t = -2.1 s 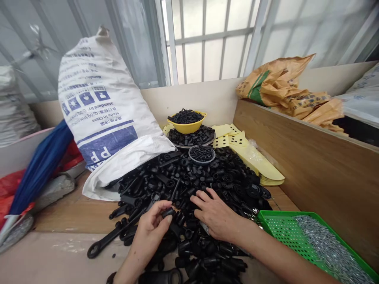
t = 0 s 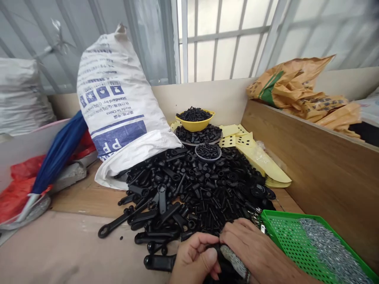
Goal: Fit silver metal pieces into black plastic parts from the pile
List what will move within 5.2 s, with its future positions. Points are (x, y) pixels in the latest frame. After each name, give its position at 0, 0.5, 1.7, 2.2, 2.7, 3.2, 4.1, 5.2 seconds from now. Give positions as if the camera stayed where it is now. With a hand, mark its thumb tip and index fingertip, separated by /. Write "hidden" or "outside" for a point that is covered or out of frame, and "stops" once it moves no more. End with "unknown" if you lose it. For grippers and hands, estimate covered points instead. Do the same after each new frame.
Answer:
small black plastic part: (216, 248) (221, 262) (234, 273) (225, 258) hidden hidden hidden hidden
left hand: (216, 251)/(218, 243) (223, 265)/(226, 258) (232, 278)/(245, 272) (220, 258)/(228, 255) (182, 212)/(187, 213) (184, 192)/(186, 197) (188, 194)/(187, 202) (194, 199)/(193, 202)
right hand: (232, 249)/(225, 258) outside/(228, 280) unknown

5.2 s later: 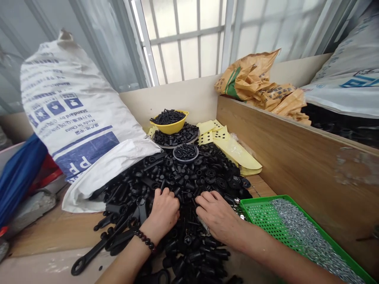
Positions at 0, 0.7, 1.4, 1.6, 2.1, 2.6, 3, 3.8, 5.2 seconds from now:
small black plastic part: hidden hidden (188, 205) (188, 206) (155, 214) (151, 222) (150, 224) (150, 223) (167, 235)
left hand: (176, 208)/(176, 211) (170, 210)/(178, 213) (188, 200)/(189, 199) (186, 199)/(186, 196) (153, 209)/(153, 205) (147, 217)/(150, 216) (147, 220)/(149, 218) (146, 221)/(149, 220) (163, 229)/(169, 229)
right hand: (203, 215)/(202, 219) (204, 213)/(195, 214) (206, 222)/(198, 225) (209, 220)/(204, 225) (193, 217)/(186, 219) (174, 214)/(174, 215) (171, 212)/(171, 212) (173, 213)/(171, 213) (179, 228)/(171, 232)

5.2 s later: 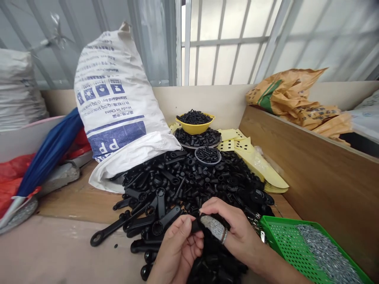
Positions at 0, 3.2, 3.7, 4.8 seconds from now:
small black plastic part: (196, 226) outside hidden hidden
left hand: (194, 218)/(196, 221) outside (178, 209)/(181, 208) (178, 197)/(180, 202)
right hand: (209, 222)/(203, 223) outside (225, 273)/(208, 264) (198, 212)/(196, 213)

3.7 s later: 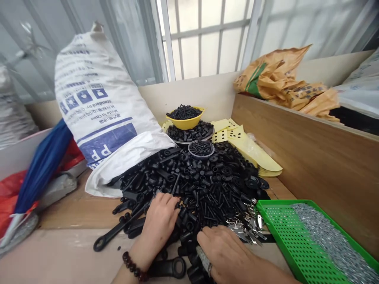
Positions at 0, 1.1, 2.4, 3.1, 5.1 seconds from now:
small black plastic part: hidden hidden (204, 220) (217, 238) (220, 272)
left hand: (175, 207)/(178, 205) (174, 195)/(177, 200) (208, 224)/(205, 217) (216, 236)/(218, 233) unknown
right hand: (224, 261)/(207, 255) (195, 206)/(193, 208) (234, 225)/(213, 228) (236, 241)/(234, 253) outside/(225, 282)

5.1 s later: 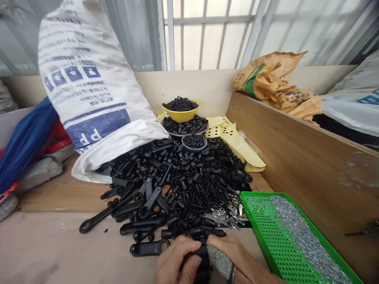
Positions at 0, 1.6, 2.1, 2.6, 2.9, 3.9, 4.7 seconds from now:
small black plastic part: hidden (176, 187) (190, 198) (209, 207) (211, 211) (216, 234) (215, 240)
right hand: (212, 263)/(204, 259) (204, 203)/(198, 205) (211, 201)/(203, 204) (226, 212)/(204, 203) (232, 219)/(220, 211) (230, 244)/(211, 238) (223, 260)/(218, 263)

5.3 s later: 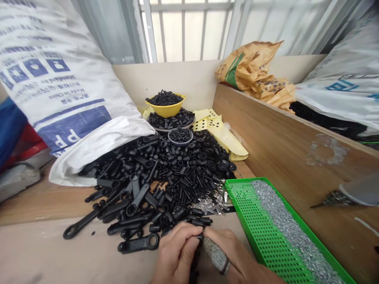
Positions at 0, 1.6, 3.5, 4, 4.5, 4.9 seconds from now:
small black plastic part: (200, 239) (194, 247) (182, 247) hidden hidden hidden
left hand: (196, 240)/(207, 233) (195, 257)/(201, 243) unknown
right hand: (208, 251)/(201, 257) (196, 254)/(201, 264) (195, 261)/(196, 260) (190, 240)/(180, 239) (196, 204)/(184, 205) (176, 192)/(174, 195)

